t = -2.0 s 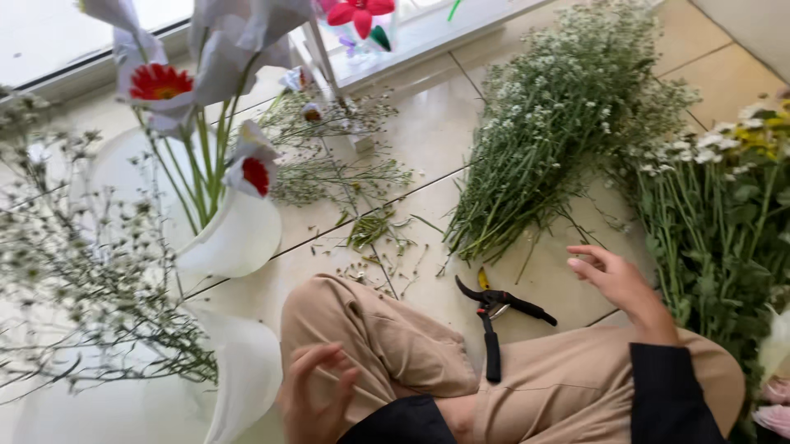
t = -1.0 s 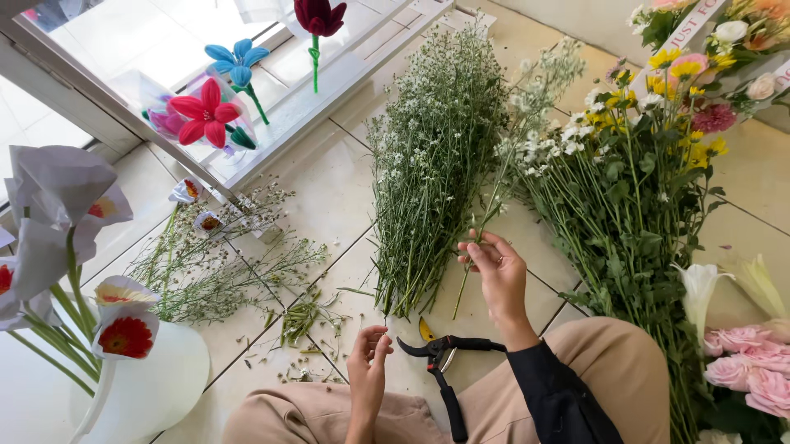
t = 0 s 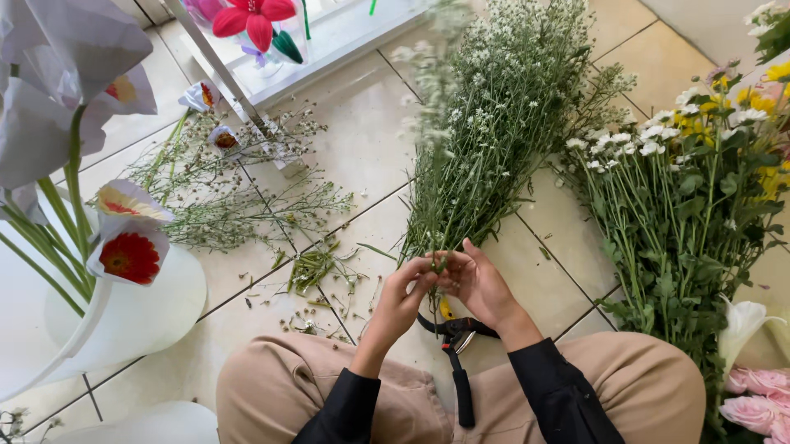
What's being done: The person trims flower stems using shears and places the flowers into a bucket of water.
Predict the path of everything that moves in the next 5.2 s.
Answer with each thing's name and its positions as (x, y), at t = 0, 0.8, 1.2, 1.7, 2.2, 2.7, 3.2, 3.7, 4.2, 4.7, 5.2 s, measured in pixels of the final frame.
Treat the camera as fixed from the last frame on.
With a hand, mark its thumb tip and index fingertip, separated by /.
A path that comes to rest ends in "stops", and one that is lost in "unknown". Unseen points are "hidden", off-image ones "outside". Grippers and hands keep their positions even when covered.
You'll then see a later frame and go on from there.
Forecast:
white aster sprig: (434, 142) (519, 170) (540, 170) (575, 181) (548, 205) (526, 199) (515, 221) (514, 238) (509, 239) (502, 234) (508, 240)
left hand: (436, 278)/(443, 278) (447, 299)/(457, 302) (446, 303)/(456, 301) (456, 317)/(463, 308) (466, 309)/(468, 275) (440, 298)/(447, 288) (436, 290)/(444, 260) (512, 276)/(511, 276) (494, 267)/(498, 276) (477, 276)/(474, 276) (480, 273)/(479, 273)
right hand: (465, 249)/(433, 263) (521, 241)/(516, 236) (556, 238)/(548, 231) (559, 248)/(555, 240) (558, 251)/(565, 241) (581, 238)/(575, 232) (548, 251)/(551, 245) (520, 277)/(518, 278) (529, 247)/(528, 250) (502, 303)/(544, 196) (520, 270)/(514, 270)

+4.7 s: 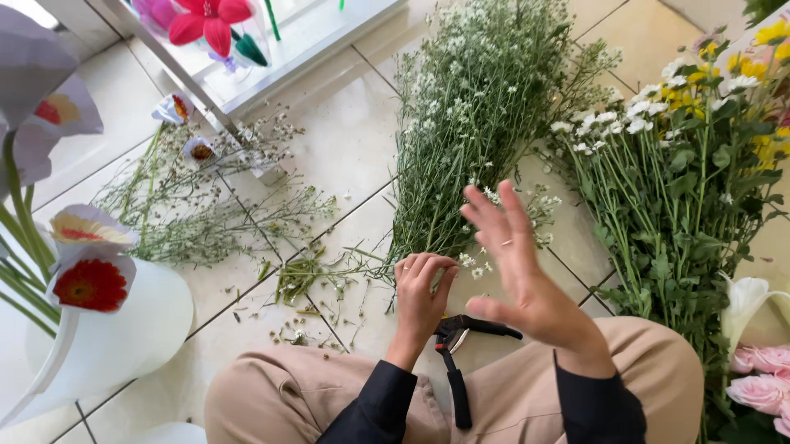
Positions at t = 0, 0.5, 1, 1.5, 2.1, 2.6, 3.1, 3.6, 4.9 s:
white aster sprig: (484, 228) (492, 232) (498, 231) (495, 231) (483, 230) (479, 161) (477, 163) (559, 196) (562, 205)
left hand: (457, 274)/(454, 275) (460, 271)/(459, 272) (476, 280)/(471, 274) (470, 284)/(464, 283) (403, 284)/(408, 256) (380, 289)/(383, 276) (376, 302)/(381, 297) (400, 305)/(393, 309) (404, 304)/(408, 294)
right hand: (468, 307)/(505, 191) (502, 264)/(497, 264) (484, 275)/(482, 278) (497, 251)/(498, 254) (563, 251)/(565, 206) (539, 266)/(532, 247) (528, 245)/(519, 232) (686, 259)/(689, 249) (687, 207)/(689, 211)

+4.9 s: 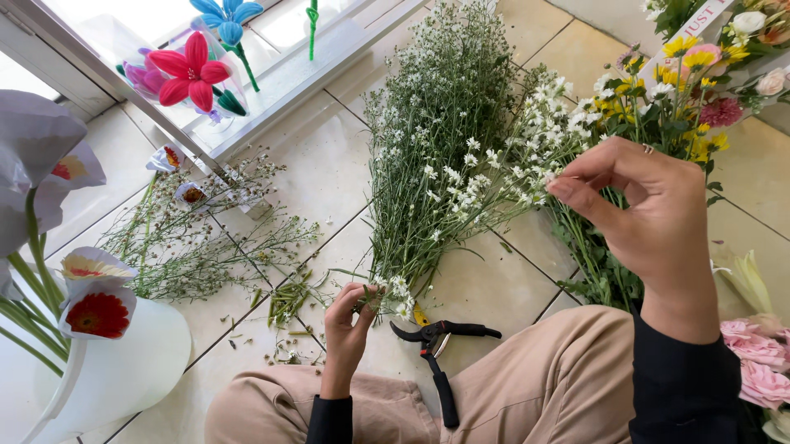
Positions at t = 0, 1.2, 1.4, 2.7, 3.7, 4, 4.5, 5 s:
black pruning shears: (433, 338) (433, 338) (433, 338) (433, 338) (439, 345) (438, 359) (440, 346) (435, 338)
white aster sprig: (488, 203) (480, 243) (479, 243) (428, 205) (286, 215) (258, 235) (240, 247) (248, 241)
left hand: (376, 308)/(380, 299) (370, 302)/(377, 303) (369, 303)/(372, 303) (367, 296)/(366, 287) (338, 288)/(332, 260) (324, 284)/(311, 260) (304, 275)/(279, 253) (307, 274)/(283, 251)
right hand: (556, 190)/(561, 194) (578, 264)/(586, 263) (572, 274)/(585, 276) (305, 308)/(254, 253) (429, 380)/(459, 342) (445, 409)/(443, 352) (443, 388)/(430, 352) (442, 377)/(434, 353)

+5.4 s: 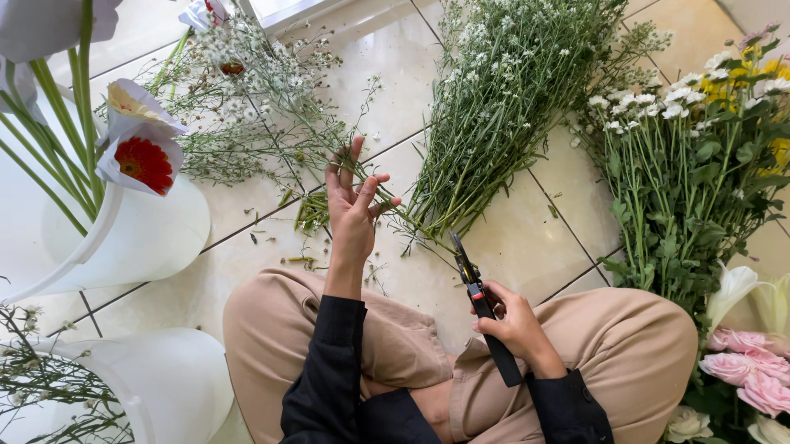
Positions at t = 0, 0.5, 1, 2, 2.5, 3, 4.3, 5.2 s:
black pruning shears: (474, 287) (480, 286) (488, 272) stops
white aster sprig: (318, 133) (319, 134) (346, 130) (550, 110) (553, 192) (119, 278) outside hidden
left hand: (375, 183)/(350, 155) (373, 184)/(349, 158) (398, 198)/(379, 159) (449, 241)/(456, 218) (365, 247)/(348, 218) (394, 239)/(386, 230) (399, 234)/(400, 223) (400, 225)/(404, 218)
right hand: (476, 332)/(473, 308) (470, 319)/(465, 298) (473, 296)/(511, 274) (453, 214)/(465, 204) (569, 182)/(552, 190) outside (496, 211)/(504, 205) (526, 152)/(540, 153)

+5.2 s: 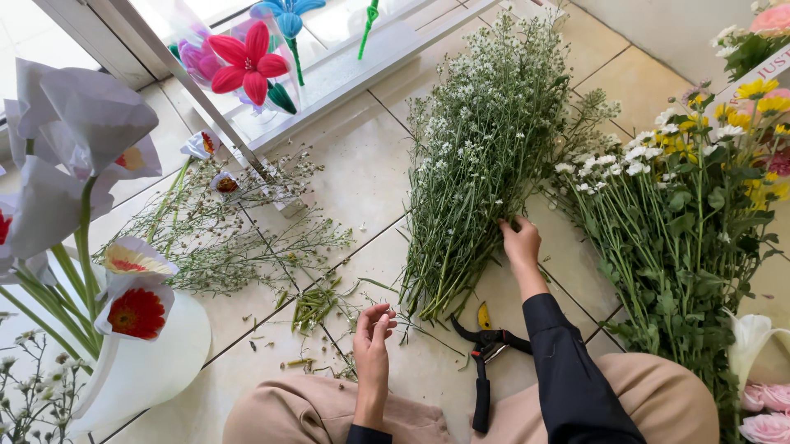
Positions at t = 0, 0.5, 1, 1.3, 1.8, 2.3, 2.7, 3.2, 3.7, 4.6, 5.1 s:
white aster sprig: (555, 166) (609, 149) (536, 164) (515, 199) (528, 219) (505, 221) (601, 169) (585, 148) (560, 171) (468, 171) (444, 174)
long stem with broad leaves: hidden (615, 133) (548, 109) (509, 171) (463, 172) (414, 133) (406, 118) (408, 149) (359, 195) (349, 223) (349, 223)
left hand: (386, 323)/(389, 314) (383, 324)/(388, 314) (375, 331)/(382, 319) (407, 326)/(410, 302) (405, 313)/(420, 319) (383, 310)/(399, 303) (365, 315)/(377, 307) (356, 312)/(358, 303) (338, 310)/(324, 294) (461, 307)/(469, 305) (450, 298)/(462, 294)
right hand: (501, 226)/(517, 223) (564, 214)/(566, 196) (519, 208)/(505, 199) (479, 259)/(475, 249) (498, 281)/(488, 268) (472, 284)/(461, 278) (553, 256)/(537, 239) (579, 253)/(554, 225) (545, 260)/(521, 243) (459, 315)/(440, 301) (442, 325)/(436, 306)

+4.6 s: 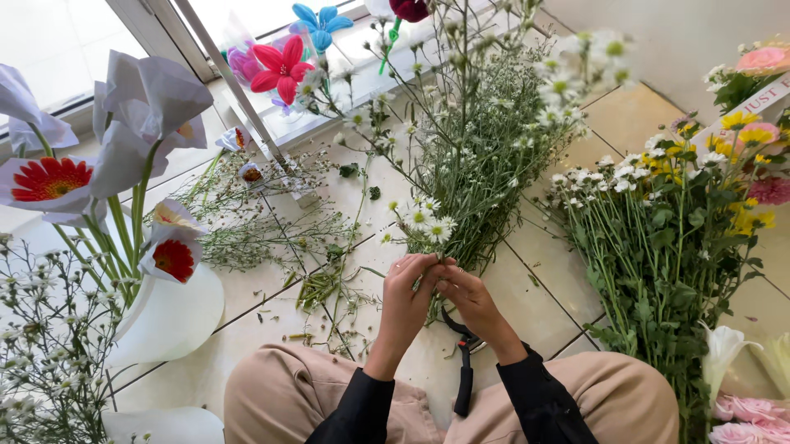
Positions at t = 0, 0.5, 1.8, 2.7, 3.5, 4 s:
black pruning shears: (468, 337) (468, 337) (479, 337) (451, 376) (467, 371) (472, 370)
white aster sprig: (457, 160) (437, 163) (337, 222) (379, 225) (397, 274) (409, 287)
left hand: (442, 272)/(448, 271) (433, 265)/(443, 262) (358, 257)/(365, 247) (388, 271)/(399, 254) (427, 329)/(416, 306) (443, 354)/(449, 337)
right hand: (442, 288)/(427, 274) (429, 300)/(425, 284) (478, 379)/(482, 345) (452, 422)/(434, 384) (472, 417)/(475, 436) (475, 412)/(446, 384)

